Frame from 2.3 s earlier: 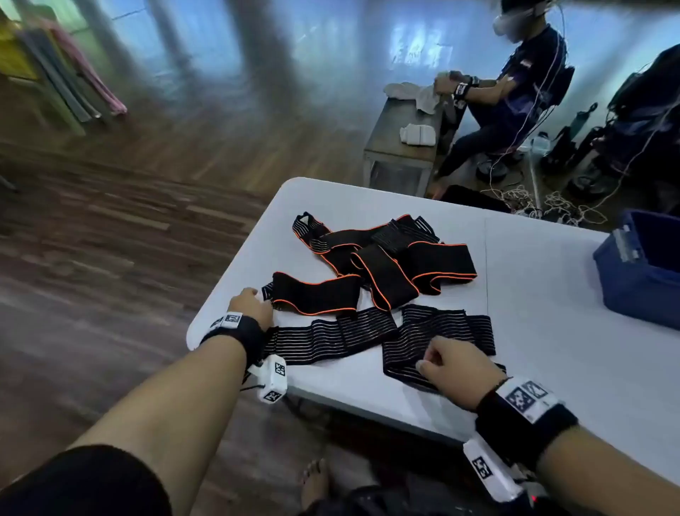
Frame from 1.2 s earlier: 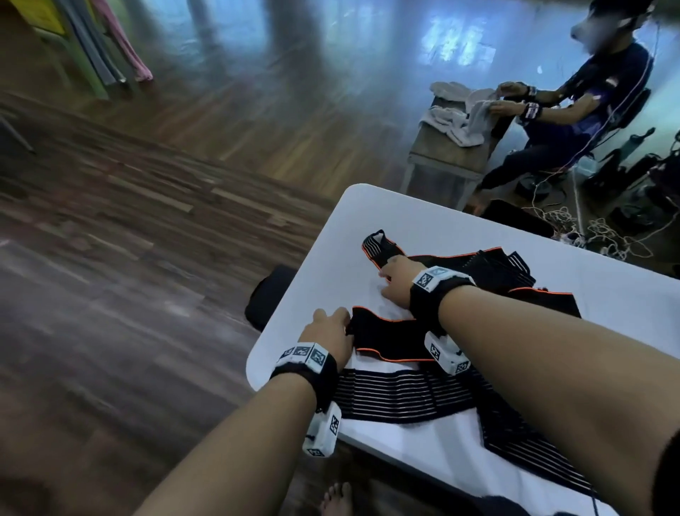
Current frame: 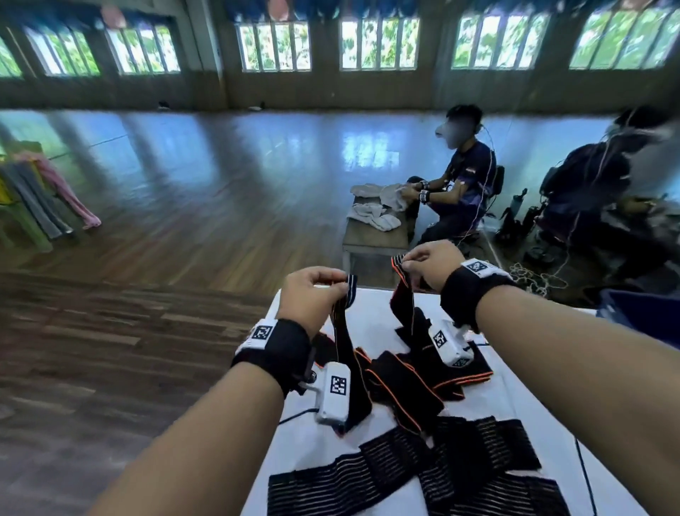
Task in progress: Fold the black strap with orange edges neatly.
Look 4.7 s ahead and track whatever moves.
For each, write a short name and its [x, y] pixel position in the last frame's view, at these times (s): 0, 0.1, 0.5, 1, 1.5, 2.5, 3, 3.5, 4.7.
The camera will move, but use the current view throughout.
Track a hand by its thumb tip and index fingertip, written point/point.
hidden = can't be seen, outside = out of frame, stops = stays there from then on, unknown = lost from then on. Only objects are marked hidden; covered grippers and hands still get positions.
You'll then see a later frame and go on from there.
black strap with orange edges: [356, 367] [357, 336] [491, 255] [629, 297] [671, 240] outside [597, 396] [575, 430] [600, 424]
left hand: [346, 290]/[347, 283] [370, 263]/[371, 255] [495, 177]/[514, 174] [615, 182]/[621, 153] outside outside [559, 329]/[568, 307] [537, 374]/[533, 360] [609, 494]/[591, 477]
right hand: [403, 267]/[405, 268] [424, 243]/[426, 244] [544, 162]/[542, 164] [659, 188]/[653, 170] [671, 248]/outside outside [638, 479]/[613, 432] [627, 502]/[625, 481] [642, 492]/outside

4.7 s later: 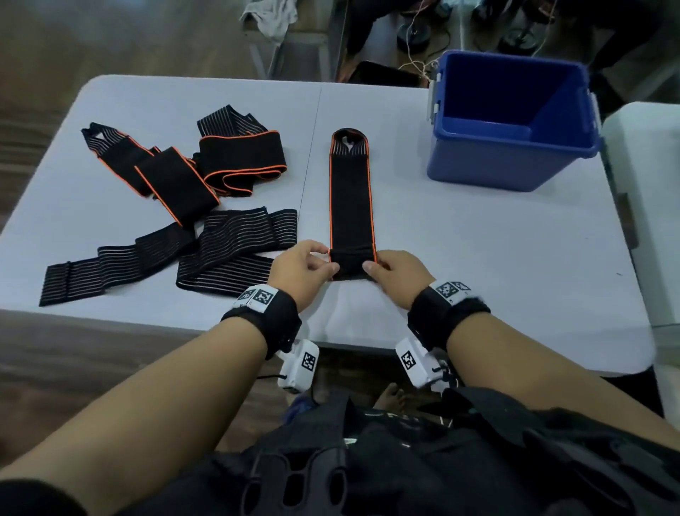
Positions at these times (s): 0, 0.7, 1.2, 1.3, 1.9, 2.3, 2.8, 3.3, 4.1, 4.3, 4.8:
black strap with orange edges: [352, 207] [369, 218] [368, 217] [368, 218] [365, 222] [364, 224] [366, 220] [362, 235] [364, 229] [365, 236] [357, 233]
left hand: [337, 264]/[330, 253] [331, 272]/[332, 262] [335, 294]/[339, 264] [333, 294]/[340, 264] [339, 267]/[328, 252] [338, 263]/[340, 254] [344, 270]/[344, 250] [350, 259]/[330, 281] [345, 259]/[344, 244] [346, 242]/[339, 258] [343, 230]/[335, 232]
right hand: [365, 261]/[378, 279] [364, 274]/[370, 265] [368, 268]/[365, 266] [358, 274]/[365, 268] [373, 267]/[389, 283] [376, 270]/[377, 264] [372, 271]/[375, 274] [374, 259]/[391, 283] [374, 264]/[376, 262] [375, 243]/[386, 271] [365, 232]/[371, 244]

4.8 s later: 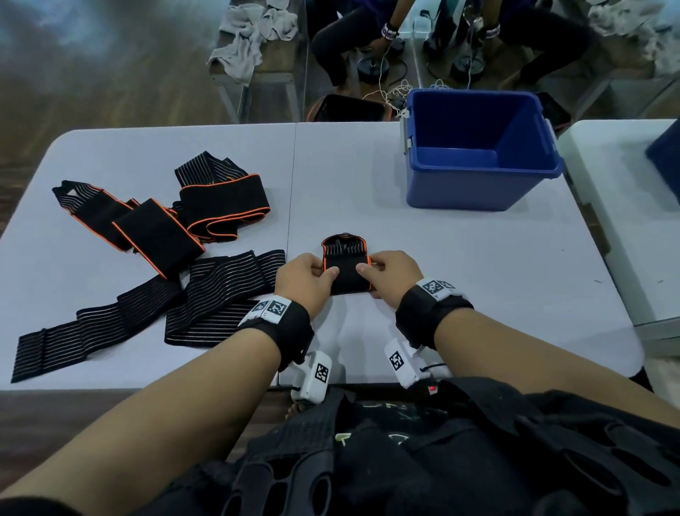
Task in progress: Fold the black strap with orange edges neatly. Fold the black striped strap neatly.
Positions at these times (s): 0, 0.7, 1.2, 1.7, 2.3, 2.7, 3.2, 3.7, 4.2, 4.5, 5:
black strap with orange edges: [346, 265] [444, 250] [517, 254] [509, 255] stops
black striped strap: [155, 301] [155, 301] [155, 301] [155, 301] [178, 309] [182, 299] [179, 300] [185, 296] [159, 297] [138, 243] [162, 58]
left hand: [333, 266]/[325, 268] [429, 258]/[424, 244] [505, 265]/[498, 251] [352, 292]/[351, 286] [276, 330]/[274, 317] [218, 314]/[216, 310] [20, 369]/[22, 360] [57, 353]/[36, 354] outside outside outside
right hand: [355, 266]/[362, 276] [464, 265]/[473, 254] [552, 270]/[556, 259] [397, 281]/[394, 280] [304, 319]/[293, 311] [258, 318]/[233, 307] [191, 318]/[180, 317] [175, 325]/[162, 325] [151, 270]/[138, 254] [97, 143]/[71, 139] outside

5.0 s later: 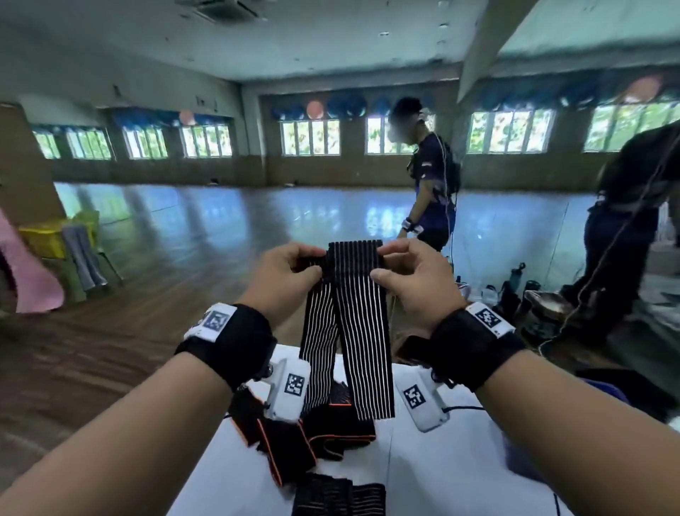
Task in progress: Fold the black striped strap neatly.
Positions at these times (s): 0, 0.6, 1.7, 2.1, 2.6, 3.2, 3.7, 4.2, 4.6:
black striped strap: [353, 330] [446, 377] [481, 400] [479, 376] [463, 376] [454, 423] [449, 492] stops
left hand: [317, 274]/[325, 259] [442, 308]/[417, 272] [441, 324]/[448, 306] [434, 329]/[444, 314] [440, 302]/[436, 280] [424, 484]/[426, 473] outside outside outside
right hand: [376, 274]/[381, 256] [444, 303]/[450, 295] [487, 305]/[482, 298] [488, 348]/[491, 315] [473, 310]/[473, 286] [472, 487]/[462, 478] outside outside outside

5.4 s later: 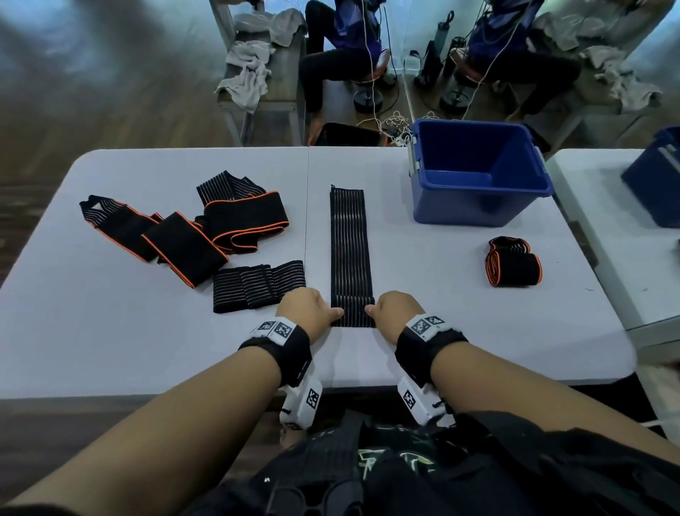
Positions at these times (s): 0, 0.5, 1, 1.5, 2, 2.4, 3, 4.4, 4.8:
black striped strap: [351, 257] [352, 256] [351, 256] [350, 260] [347, 259] [349, 271] [348, 272] [342, 277] [353, 288]
left hand: [341, 307]/[322, 314] [348, 328]/[336, 289] [340, 294]/[335, 307] [343, 300]/[335, 287] [344, 313]/[334, 293] [336, 293]/[325, 318] [351, 318]/[335, 283] [340, 304]/[321, 266] [351, 312]/[350, 278]
right hand: [369, 304]/[383, 317] [360, 328]/[367, 300] [368, 293]/[387, 315] [370, 295]/[379, 283] [371, 303]/[370, 291] [366, 289]/[384, 310] [368, 313]/[369, 277] [352, 301]/[360, 249] [368, 303]/[368, 256]

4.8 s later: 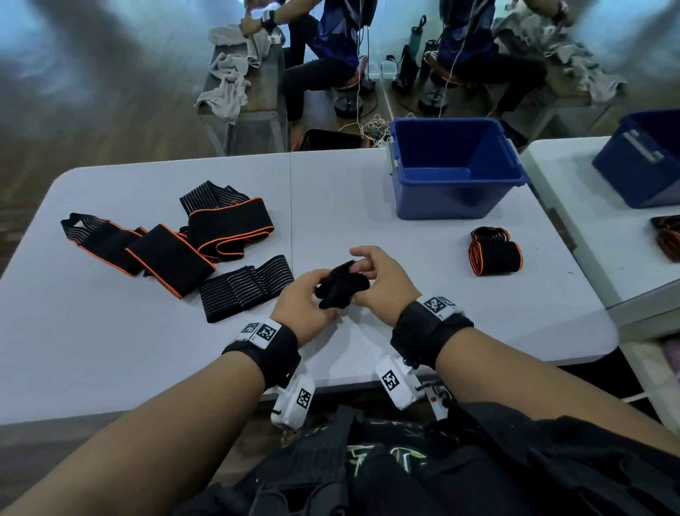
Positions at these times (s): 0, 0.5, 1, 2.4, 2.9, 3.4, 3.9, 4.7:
black striped strap: [341, 286] [380, 310] [408, 293] [435, 262] [435, 262] [435, 262] [435, 262] hidden
black striped strap: [246, 288] [246, 288] [246, 288] [247, 289] [253, 302] [249, 294] [252, 295] [212, 252]
black striped strap: [211, 197] [211, 197] [211, 197] [211, 197] [211, 197] [211, 197] [211, 197] [160, 164]
left hand: [339, 310]/[337, 277] [371, 311]/[362, 294] [401, 285]/[385, 284] [224, 329]/[218, 307] [237, 350]/[244, 327] [204, 291]/[210, 285] [146, 266]/[146, 281] [67, 101]/[84, 94]
right hand: [356, 299]/[353, 254] [391, 308]/[396, 306] [431, 289]/[436, 288] [271, 299]/[271, 290] [268, 302]/[265, 287] [260, 259]/[254, 251] [270, 269]/[258, 265] [190, 129]/[166, 120]

